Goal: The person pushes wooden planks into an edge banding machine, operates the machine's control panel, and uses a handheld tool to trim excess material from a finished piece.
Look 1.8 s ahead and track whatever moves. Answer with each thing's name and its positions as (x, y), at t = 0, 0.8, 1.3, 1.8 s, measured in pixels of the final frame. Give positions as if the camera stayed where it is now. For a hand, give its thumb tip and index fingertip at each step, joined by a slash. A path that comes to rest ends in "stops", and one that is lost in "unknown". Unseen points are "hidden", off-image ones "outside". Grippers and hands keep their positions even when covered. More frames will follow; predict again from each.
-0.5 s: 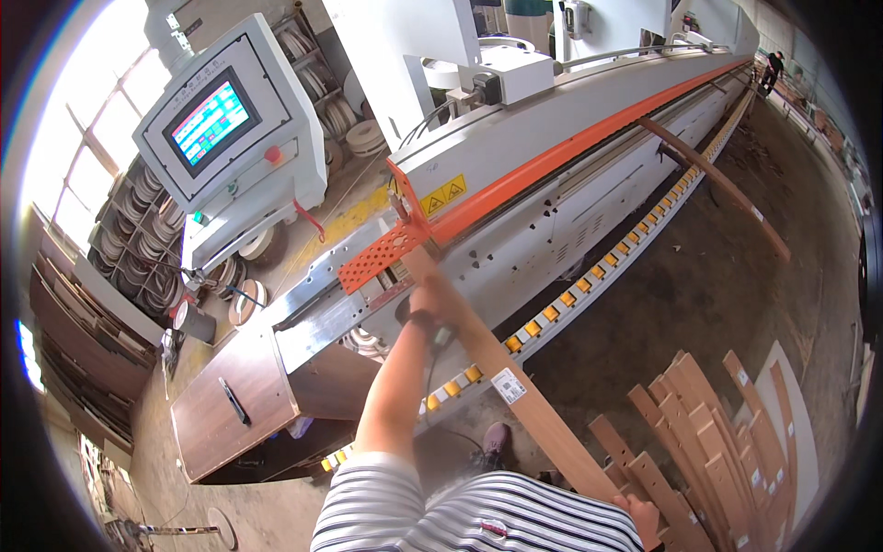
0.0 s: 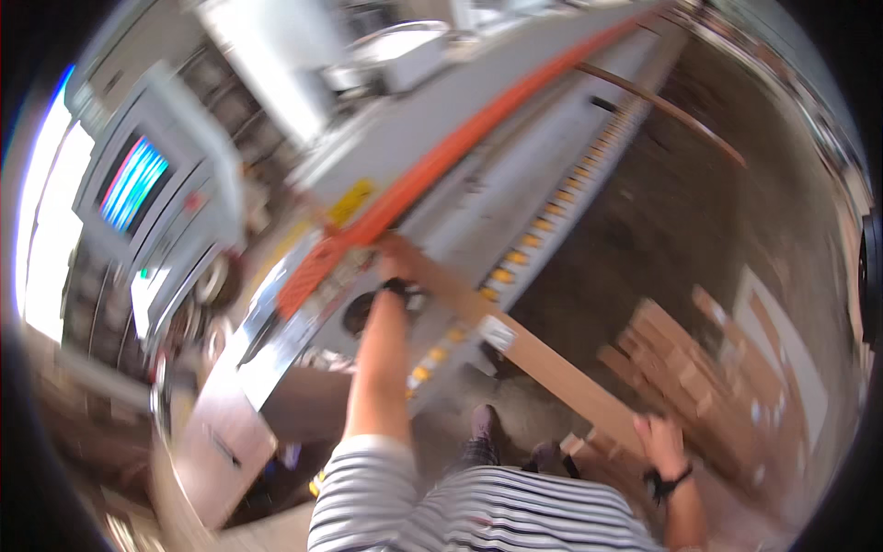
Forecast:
long brown wooden plank with white label: (586, 397) (708, 378) (749, 335) (749, 335)
brown wooden plank with drilled holes and label: hidden (622, 454) (643, 450) (547, 416)
left hand: (389, 267)/(381, 259) (499, 390)/(498, 381) (548, 383)/(542, 387) (338, 313)/(337, 304)
right hand: (633, 415)/(641, 420) (700, 406)/(700, 401) (592, 444)/(607, 413) (579, 453)/(595, 427)

